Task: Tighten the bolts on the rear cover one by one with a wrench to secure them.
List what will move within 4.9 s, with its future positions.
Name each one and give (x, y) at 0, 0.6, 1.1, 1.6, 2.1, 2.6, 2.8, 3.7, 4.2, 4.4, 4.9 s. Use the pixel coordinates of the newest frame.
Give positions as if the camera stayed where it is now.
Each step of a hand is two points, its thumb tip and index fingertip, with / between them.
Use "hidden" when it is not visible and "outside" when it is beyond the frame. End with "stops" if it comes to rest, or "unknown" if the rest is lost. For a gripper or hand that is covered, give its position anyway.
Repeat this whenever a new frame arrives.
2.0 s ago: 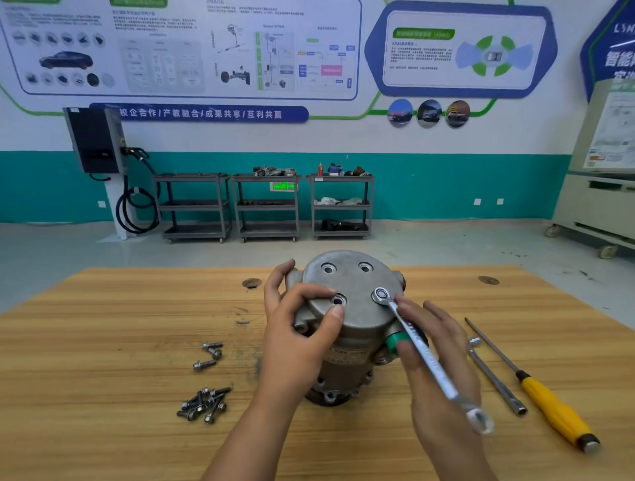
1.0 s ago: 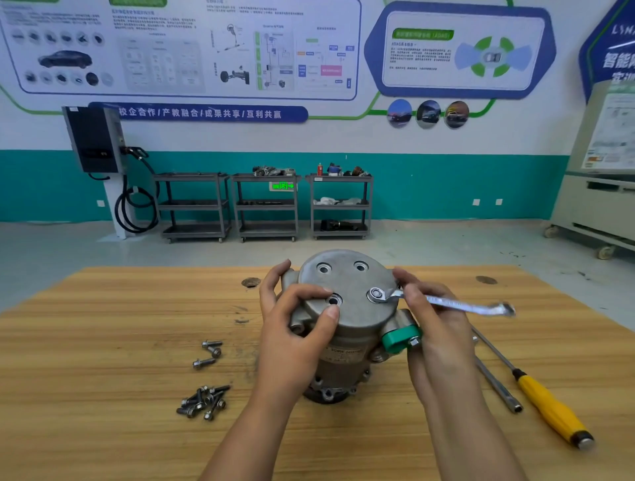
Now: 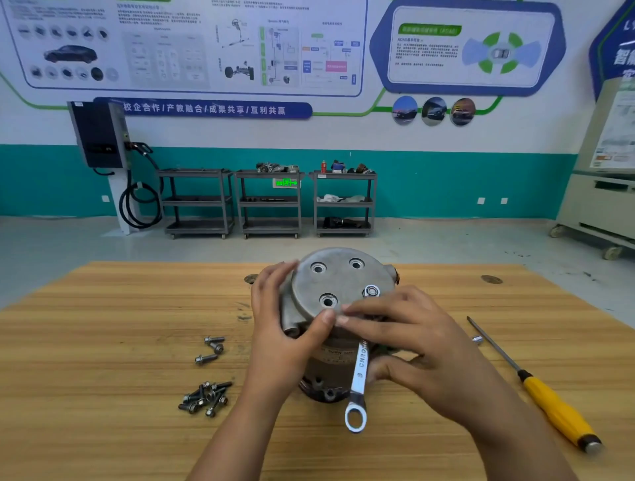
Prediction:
silver double-ended ring wrench: (362, 359) (352, 349) (352, 345) (448, 301) (425, 331) (422, 337) (425, 336) (418, 343) (507, 283) (480, 248) (424, 231)
silver hex flange bolt: (205, 359) (205, 359) (205, 359) (205, 359) (231, 318) (259, 273) (327, 253) (364, 263) (359, 261) stops
left hand: (334, 316)/(312, 266) (351, 340)/(318, 259) (349, 338)/(316, 255) (335, 328)/(305, 254) (204, 362)/(196, 348) (264, 279)/(254, 276) (326, 259)/(324, 244) (365, 254)/(370, 241) (348, 285)/(321, 246) (339, 293)/(322, 258) (338, 306)/(328, 270)
right hand: (354, 360)/(334, 310) (344, 371)/(335, 333) (338, 370)/(335, 342) (424, 290)/(426, 300) (401, 305)/(396, 278) (402, 311)/(393, 280) (402, 303)/(395, 279) (392, 310)/(386, 287) (572, 241)/(455, 259) (537, 202)/(440, 239) (410, 219)/(419, 209)

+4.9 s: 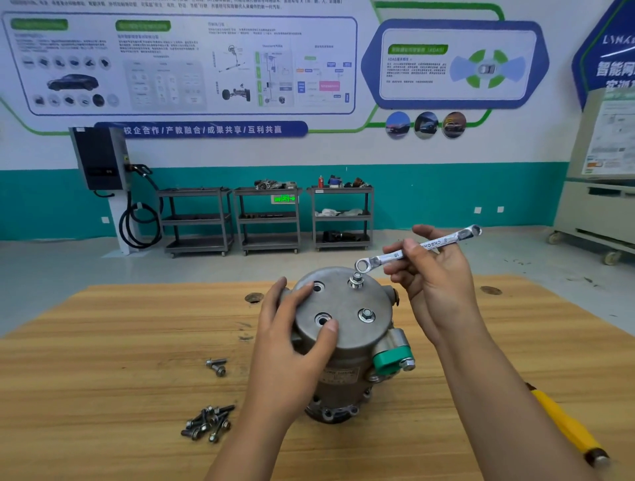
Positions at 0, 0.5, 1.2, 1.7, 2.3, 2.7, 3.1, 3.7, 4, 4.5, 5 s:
silver double-ended ring wrench: (419, 249) (404, 251) (400, 323) (320, 307) (333, 240) (405, 259) (423, 299) (312, 270) (362, 242) (396, 321) (304, 270)
left hand: (337, 326)/(327, 291) (338, 326)/(329, 291) (336, 324)/(328, 291) (346, 320)/(335, 291) (342, 330)/(305, 281) (343, 329)/(309, 284) (348, 330)/(317, 291) (351, 334)/(320, 289) (346, 335)/(315, 292) stops
right hand: (404, 238)/(413, 228) (392, 244)/(399, 241) (392, 325)/(368, 295) (345, 283)/(336, 266) (339, 251)/(347, 267) (363, 264)/(367, 264) (383, 290)/(369, 272) (335, 267)/(352, 268) (350, 255)/(348, 262) (384, 304)/(372, 282) (323, 265)/(339, 269)

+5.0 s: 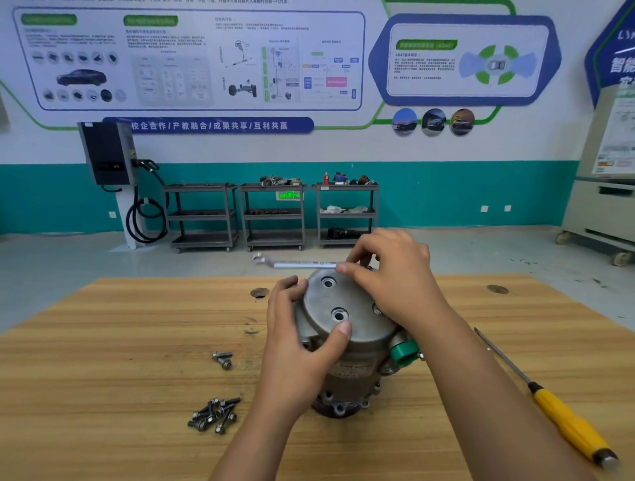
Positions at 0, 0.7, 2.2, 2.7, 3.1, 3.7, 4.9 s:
silver double-ended ring wrench: (312, 265) (431, 271) (434, 278) (374, 320) (320, 257) (430, 275) (340, 240)
right hand: (331, 260)/(347, 264) (395, 276)/(401, 261) (413, 263)/(415, 249) (380, 311)/(361, 291) (320, 258)/(330, 248) (398, 264)/(396, 261) (338, 243)/(355, 255)

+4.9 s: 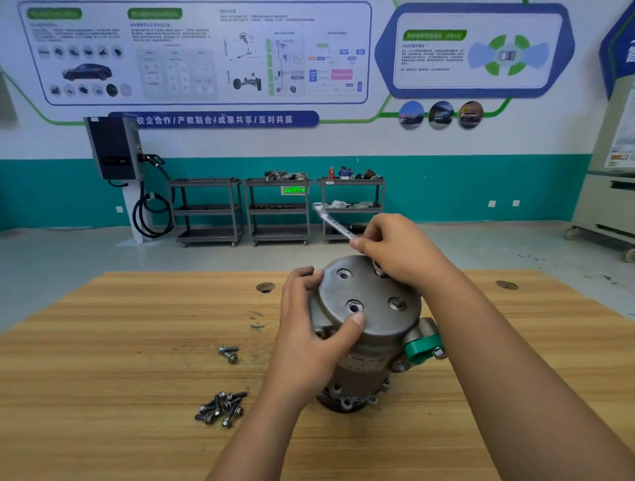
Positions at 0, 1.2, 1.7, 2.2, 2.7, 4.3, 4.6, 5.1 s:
silver double-ended ring wrench: (347, 234) (367, 309) (317, 264) (358, 238) (406, 251) (370, 241) (416, 257) (390, 309)
gray metal compressor with green cap: (360, 333) (355, 334) (356, 333) (357, 327) (354, 327) (350, 321) (354, 322) (371, 321)
silver hex flange bolt: (380, 270) (383, 269) (378, 264) (374, 260) (371, 262) (360, 250) (366, 255) (386, 255)
left hand: (364, 315)/(335, 275) (351, 328)/(331, 280) (362, 314)/(334, 272) (362, 320)/(335, 271) (352, 324)/(323, 275) (343, 325)/(317, 276) (347, 326)/(319, 280) (373, 319)/(338, 273)
right hand: (345, 237)/(363, 249) (355, 357)/(324, 331) (280, 254)/(247, 216) (326, 211)/(316, 196) (415, 225)/(428, 240) (357, 217)/(360, 215) (429, 237)/(435, 244) (388, 333)/(364, 324)

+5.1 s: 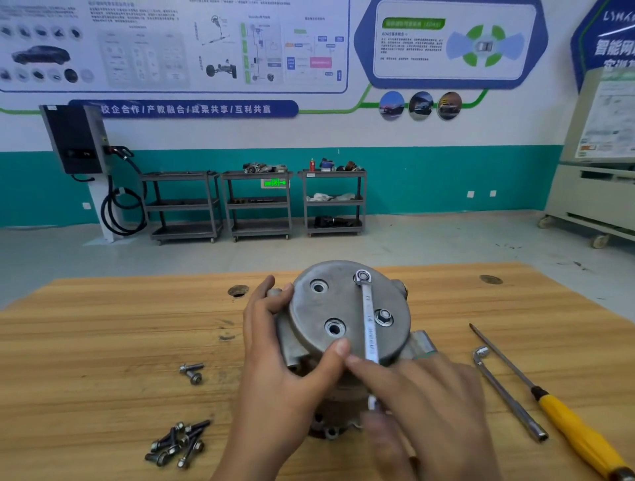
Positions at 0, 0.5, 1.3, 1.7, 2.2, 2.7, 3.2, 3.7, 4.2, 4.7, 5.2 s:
silver double-ended ring wrench: (370, 337) (290, 265) (352, 241) (362, 242) (351, 240) (408, 212) (409, 282) (411, 276) stops
gray metal compressor with green cap: (347, 350) (337, 348) (336, 348) (331, 355) (316, 367) (302, 374) (329, 361) (345, 356) (346, 352) stops
silver hex flange bolt: (362, 277) (360, 269) (351, 277) (353, 284) (336, 293) stops
silver hex flange bolt: (193, 377) (193, 377) (193, 377) (193, 377) (193, 377) (193, 377) (193, 377) (193, 377) (196, 378) (254, 295) (333, 307)
left hand: (349, 348)/(306, 289) (350, 360)/(304, 286) (335, 351)/(300, 292) (332, 347)/(300, 292) (312, 358)/(281, 294) (284, 368)/(259, 299) (308, 336)/(282, 292) (331, 342)/(304, 292) (179, 375)/(202, 355) (258, 296)/(257, 291) (336, 313)/(346, 301)
right hand: (366, 378)/(338, 354) (238, 250)/(248, 256) (339, 236)/(331, 235) (353, 232)/(346, 231) (342, 221)/(334, 222) (404, 196)/(408, 198) (394, 269)/(374, 282) (400, 277)/(385, 282) stops

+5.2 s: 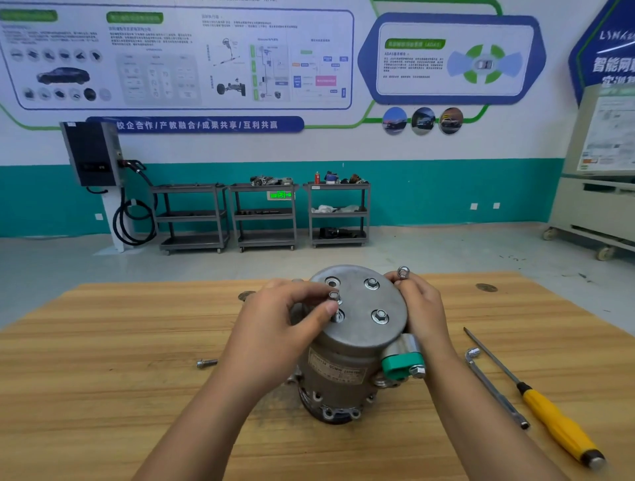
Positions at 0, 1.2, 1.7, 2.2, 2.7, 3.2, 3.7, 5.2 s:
silver double-ended ring wrench: (403, 275) (423, 267) (456, 262) (418, 275) (417, 279) (451, 302) (416, 371) (454, 346)
silver hex flange bolt: (334, 300) (386, 310) (386, 310) (379, 310) stops
left hand: (337, 304)/(345, 293) (291, 296)/(290, 282) (355, 325)/(334, 285) (343, 326)/(327, 285) stops
right hand: (396, 279)/(382, 283) (412, 262)/(395, 269) (468, 221)/(438, 243) (429, 241)/(428, 241) (431, 255)/(428, 250) (466, 296)/(479, 291) (410, 381)/(397, 352) (413, 321)/(407, 309)

